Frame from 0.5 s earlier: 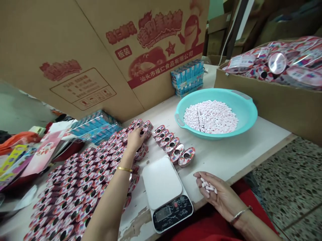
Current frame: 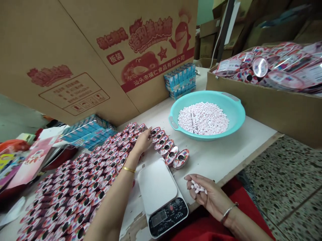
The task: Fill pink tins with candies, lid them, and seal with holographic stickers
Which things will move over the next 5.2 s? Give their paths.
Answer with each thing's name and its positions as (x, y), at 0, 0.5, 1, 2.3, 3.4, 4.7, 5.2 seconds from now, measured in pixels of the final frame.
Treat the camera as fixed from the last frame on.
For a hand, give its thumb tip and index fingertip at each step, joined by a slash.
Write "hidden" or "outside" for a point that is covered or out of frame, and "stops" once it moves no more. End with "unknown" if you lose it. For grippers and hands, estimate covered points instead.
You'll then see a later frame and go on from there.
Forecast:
pink oval tin: (154, 133) (151, 183) (154, 186) stops
handful of pale pink candies: (198, 187) (196, 205) (199, 216) (162, 174) (168, 177) (169, 174) (169, 173)
left hand: (151, 136)/(152, 126) (148, 190)/(145, 166) (132, 215)/(132, 205) (143, 202)/(139, 189) (135, 205)/(135, 195) (161, 197)/(162, 184) (144, 203)/(145, 189)
right hand: (191, 175)/(187, 178) (187, 194)/(187, 197) (190, 207)/(191, 204) (150, 167)/(150, 167) (157, 176)/(164, 178) (159, 169)/(163, 169) (147, 188)/(151, 190)

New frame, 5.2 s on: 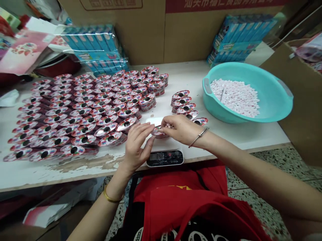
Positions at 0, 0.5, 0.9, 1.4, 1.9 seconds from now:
handful of pale pink candies: (191, 124) (192, 124) (194, 124) (206, 140) (214, 139)
left hand: (153, 138)/(158, 128) (143, 138)/(143, 129) (147, 153)/(149, 146) (145, 148)/(147, 142) (151, 152)/(154, 146)
right hand: (159, 128)/(163, 131) (156, 125)/(162, 125) (186, 112)/(184, 116) (196, 128)/(198, 132) (204, 125)/(205, 131)

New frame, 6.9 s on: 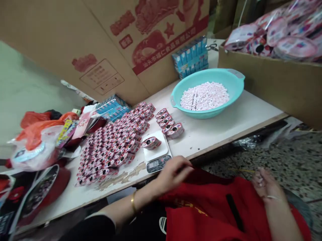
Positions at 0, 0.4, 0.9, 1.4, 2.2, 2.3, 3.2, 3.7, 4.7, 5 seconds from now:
pink oval tin: (151, 143) (148, 145) (143, 147) (146, 147) (146, 147) (146, 147) (145, 119) stops
pink oval tin: (162, 113) (162, 113) (162, 113) (162, 113) (162, 113) (162, 113) (162, 113) (150, 112) (150, 143) (150, 143)
handful of pale pink candies: (261, 180) (208, 185) (177, 176) (172, 172) (164, 165) (163, 164) (181, 154) (182, 151) (153, 140) hidden
left hand: (192, 169)/(191, 170) (148, 146)/(148, 145) (134, 156)/(135, 152) (138, 166)/(140, 162) (139, 163)/(140, 160) (138, 163)/(139, 159) (148, 120)/(148, 113) (148, 117)/(148, 108) (140, 162)/(141, 157) (139, 162)/(140, 157)
right hand: (257, 165)/(259, 172) (203, 172)/(205, 172) (168, 165)/(175, 164) (138, 147)/(141, 146) (153, 156)/(163, 156) (152, 157)/(162, 157) (173, 143)/(178, 148) (176, 142)/(179, 145) (145, 143)/(151, 143) (147, 140)/(146, 143)

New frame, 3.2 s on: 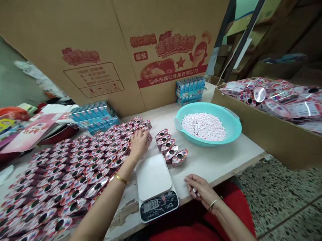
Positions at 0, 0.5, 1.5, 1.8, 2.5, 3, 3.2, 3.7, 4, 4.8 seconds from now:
pink oval tin: (162, 135) (154, 132) (153, 171) stops
handful of pale pink candies: (195, 191) (196, 187) (169, 173) hidden hidden hidden hidden hidden hidden hidden
few pale pink candies: hidden hidden hidden hidden hidden hidden hidden (150, 164) (150, 168) (163, 164)
left hand: (149, 140)/(149, 131) (152, 138)/(153, 127) (133, 201)/(133, 192) (132, 201)/(133, 192) (132, 201)/(132, 192) (134, 198)/(135, 191) stops
right hand: (185, 176)/(187, 181) (189, 174)/(189, 177) (159, 176)/(162, 175) (153, 169)/(151, 173) (174, 127)/(173, 126) (208, 134)/(207, 134) (214, 130)/(214, 131) (151, 163)/(150, 164) (152, 169)/(146, 171) (161, 164)/(164, 163)

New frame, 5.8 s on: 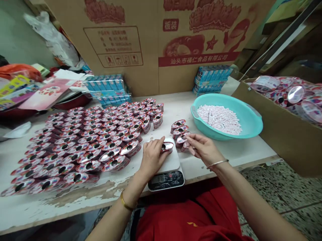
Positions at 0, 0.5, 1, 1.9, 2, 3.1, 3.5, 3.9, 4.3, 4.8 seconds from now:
pink oval tin: (165, 147) (152, 128) stops
pink oval tin: (179, 125) (179, 125) (179, 122) (163, 151) stops
few pale pink candies: (187, 137) (205, 165) (203, 165) hidden hidden hidden hidden hidden hidden hidden
few pale pink candies: hidden hidden hidden hidden hidden hidden hidden (171, 134) (160, 145) (183, 144)
left hand: (170, 152)/(165, 137) (157, 130)/(155, 124) (177, 125)/(181, 118) (142, 172)/(143, 162) (140, 176)/(139, 167) stops
right hand: (187, 136)/(186, 138) (202, 157)/(200, 158) (203, 159)/(200, 158) (185, 166)/(185, 163) (179, 159)/(181, 159) (216, 118)/(219, 114) (221, 122)/(224, 122) (170, 133)/(171, 133) (159, 144)/(159, 145) (180, 138)/(179, 140)

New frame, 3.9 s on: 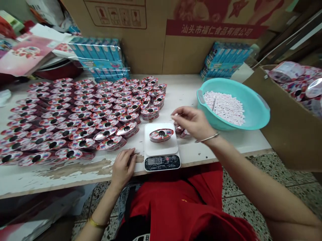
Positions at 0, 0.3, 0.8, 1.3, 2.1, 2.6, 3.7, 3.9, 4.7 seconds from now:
pink oval tin: (162, 135) (162, 135) (162, 135) (162, 135) (168, 102) stops
pink oval tin: (184, 115) (184, 115) (184, 115) (184, 115) (184, 115) (180, 113) (160, 132) stops
few pale pink candies: (174, 117) (160, 128) (186, 130) (172, 127) (201, 161) (196, 160) (193, 158) (190, 157) hidden
left hand: (135, 156)/(136, 149) (135, 157)/(136, 149) (135, 157)/(136, 150) (136, 156)/(137, 150) (171, 102)/(171, 97) (185, 114)/(188, 106) (143, 145)/(145, 140) (137, 155)/(139, 151) (135, 156)/(137, 150)
right hand: (174, 116)/(174, 116) (159, 126)/(159, 128) (184, 123)/(182, 125) (172, 125)/(171, 127) (197, 148)/(191, 152) (193, 149)/(188, 150) (189, 158)/(188, 153) (188, 152)/(187, 153) (162, 132)/(157, 130)

